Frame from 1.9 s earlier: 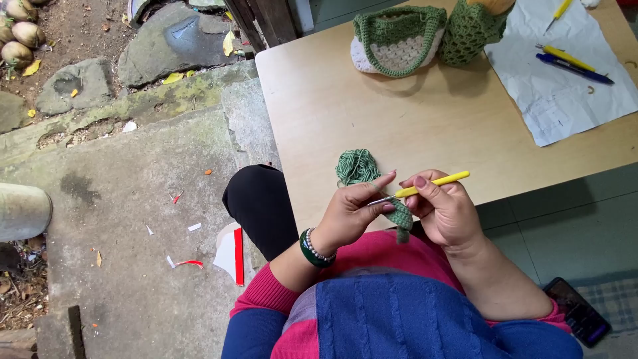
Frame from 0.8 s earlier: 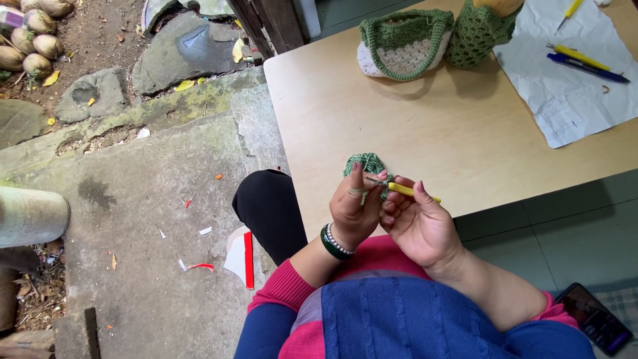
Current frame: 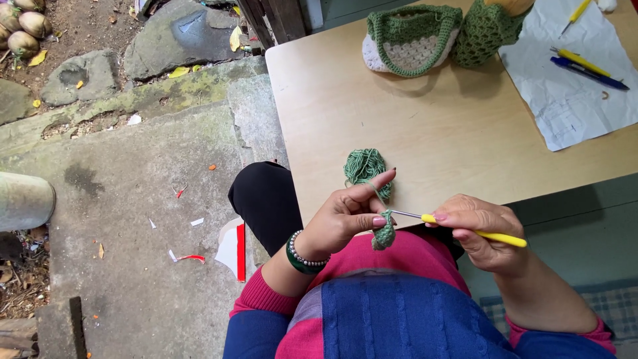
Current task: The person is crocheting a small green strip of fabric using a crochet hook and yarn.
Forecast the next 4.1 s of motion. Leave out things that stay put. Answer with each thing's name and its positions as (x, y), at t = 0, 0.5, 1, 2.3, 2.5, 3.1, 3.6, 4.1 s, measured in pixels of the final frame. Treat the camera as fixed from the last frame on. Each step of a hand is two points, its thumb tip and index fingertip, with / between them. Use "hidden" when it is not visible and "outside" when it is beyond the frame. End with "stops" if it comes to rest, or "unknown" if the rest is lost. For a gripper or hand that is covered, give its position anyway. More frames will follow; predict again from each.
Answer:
yellow-handled crochet hook: (461, 227) (432, 205) (439, 204) (432, 177) (462, 172) (479, 154) stops
green crocheted strip: (384, 232) (399, 226) (399, 219) (382, 215) (411, 183) (428, 178) (428, 184) (428, 184)
left hand: (386, 221)/(390, 173) (402, 224)/(384, 159) (399, 212)/(363, 150) (402, 210)/(390, 157) (417, 199)/(395, 187) (419, 176)/(433, 162) (377, 216)/(382, 206) (394, 230)/(399, 221)
right hand: (454, 233)/(440, 221) (432, 197)/(415, 199) (437, 194)/(416, 202) (423, 174)/(418, 172) (453, 169)/(449, 166) (474, 159)/(484, 153) (524, 199)/(510, 172) (471, 180)/(474, 168)

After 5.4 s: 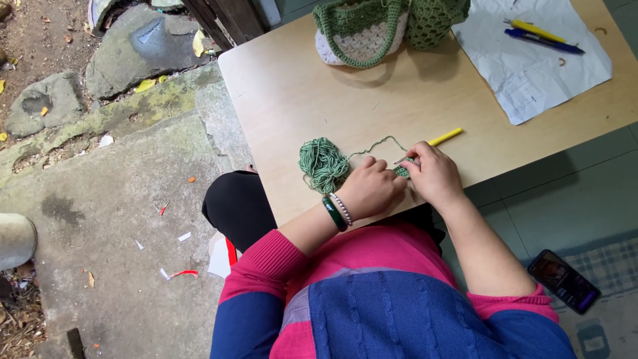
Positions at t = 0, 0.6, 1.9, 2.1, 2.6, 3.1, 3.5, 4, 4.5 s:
green crocheted strip: (400, 173) (376, 185) (385, 185) (383, 184) (384, 186) (360, 196) stops
left hand: (404, 189)/(393, 186) (349, 210)/(351, 201) (374, 208)/(375, 199) (375, 208)/(380, 192) (368, 217)/(370, 202) (338, 220)/(334, 206) (338, 233)/(335, 209) (333, 232)/(333, 213) (328, 225)/(329, 210)
right hand: (405, 165)/(409, 156) (400, 166)/(405, 158) (377, 217)/(398, 175) (379, 225)/(382, 180) (383, 209)/(398, 165) (371, 222)/(379, 176) (370, 223)/(381, 175) (371, 217)/(380, 177) (384, 214)/(387, 184)

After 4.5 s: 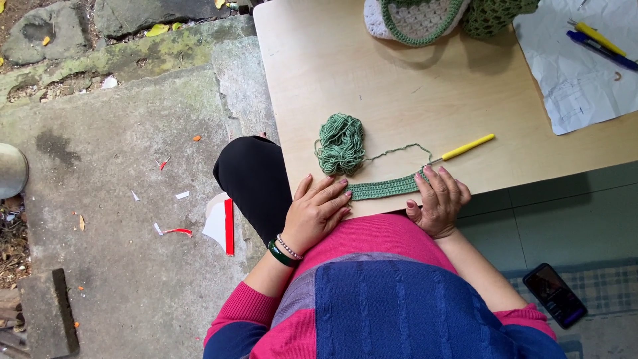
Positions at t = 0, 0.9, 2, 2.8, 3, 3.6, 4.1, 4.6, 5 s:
green crocheted strip: (383, 188) (383, 187) (382, 183) (381, 182) (381, 175) (392, 172) (394, 166) (392, 179) (395, 175)
left hand: (348, 209)/(352, 194) (347, 209)/(351, 194) (347, 209)/(351, 193) (354, 196)/(353, 188) (356, 196)/(356, 190) (383, 212)/(404, 197) (381, 203)/(386, 203) (372, 191)/(363, 202) (374, 192)/(371, 195)
right hand: (407, 206)/(415, 177) (409, 207)/(417, 185) (407, 205)/(408, 179) (399, 188)/(401, 175) (399, 179)/(403, 176) (405, 168)/(420, 160) (416, 164)/(425, 153) (417, 163)/(417, 158) (439, 160)/(433, 153)

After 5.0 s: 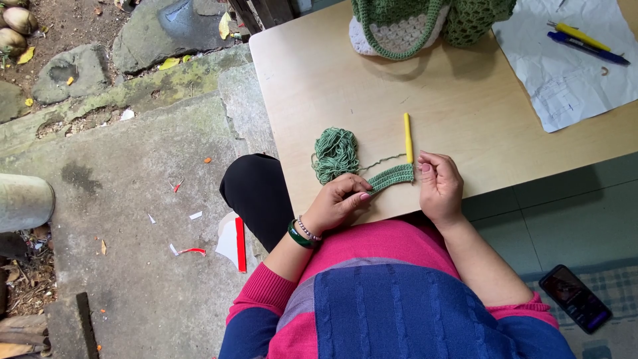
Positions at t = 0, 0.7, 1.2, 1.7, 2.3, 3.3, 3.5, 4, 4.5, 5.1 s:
yellow-handled crochet hook: (409, 143) (409, 143) (410, 142) (428, 144) (438, 182) (414, 198) (413, 198) (425, 194) (434, 193) (440, 195)
green crocheted strip: (387, 178) (385, 179) (388, 179) (387, 178) (375, 194) (392, 194) (394, 198) (394, 193) (395, 193) (392, 207)
left hand: (368, 196)/(366, 199) (367, 195)/(368, 196) (369, 195)/(372, 175) (374, 204)/(377, 198) (362, 202)/(356, 196) (402, 200)/(384, 179) (398, 201)/(386, 184) (393, 194)/(389, 190) (398, 209)/(394, 219) (378, 177)/(370, 175)
right hand: (428, 161)/(422, 155) (409, 168)/(408, 162) (414, 138)/(432, 124) (422, 144)/(417, 134) (440, 176)/(436, 176) (405, 192)/(418, 182) (401, 192)/(417, 186) (407, 184)/(424, 183) (416, 172)/(434, 179) (410, 186)/(429, 184)

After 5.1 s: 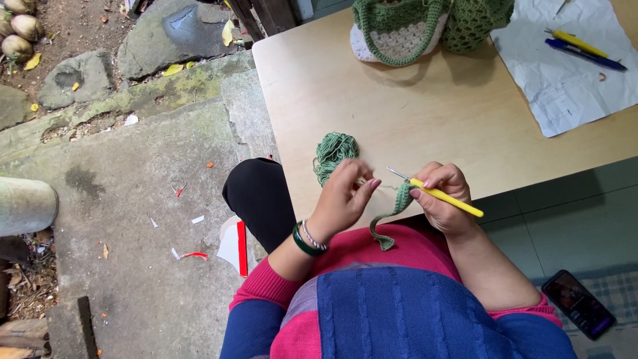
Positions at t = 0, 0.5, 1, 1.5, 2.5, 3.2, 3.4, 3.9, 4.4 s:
yellow-handled crochet hook: (439, 194) (438, 198) (430, 198) (428, 195) (441, 177) (440, 179) (441, 178) (438, 181) (436, 181)
left hand: (379, 181)/(371, 179) (379, 193)/(391, 170) (397, 198)/(381, 148) (402, 204)/(383, 151) (405, 222)/(401, 166) (391, 211)/(396, 170) stops
right hand: (411, 190)/(429, 188) (413, 196)/(429, 194) (412, 194)/(423, 192) (421, 189)/(418, 183) (420, 180)/(423, 179) (427, 176)/(424, 176) (427, 178)/(424, 178) (423, 181)/(420, 181) (422, 181)/(418, 181)

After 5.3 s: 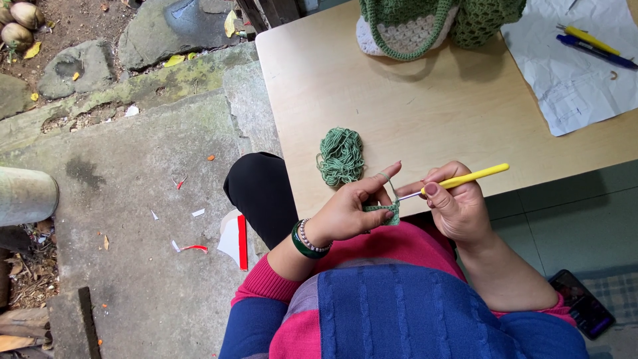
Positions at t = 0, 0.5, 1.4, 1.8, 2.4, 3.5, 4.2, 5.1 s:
yellow-handled crochet hook: (454, 182) (449, 219) (449, 202) (423, 232) (456, 229) (437, 190) (425, 195) (426, 195)
green crocheted strip: (388, 213) (390, 221) (386, 213) (392, 208) (385, 214) (394, 205) (383, 195) (382, 198)
left hand: (391, 216)/(400, 165) (396, 221)/(387, 153) (390, 215)/(388, 151) (397, 207)/(365, 152) (391, 216)/(384, 152) (400, 201)/(382, 146) (394, 195)/(345, 142) (393, 200)/(354, 142)
right hand: (427, 182)/(430, 183) (412, 219)/(412, 212) (415, 201)/(418, 198) (398, 209)/(404, 203) (421, 224)/(419, 217) (419, 183)/(418, 185) (424, 193)/(414, 184) (424, 195)/(416, 187)

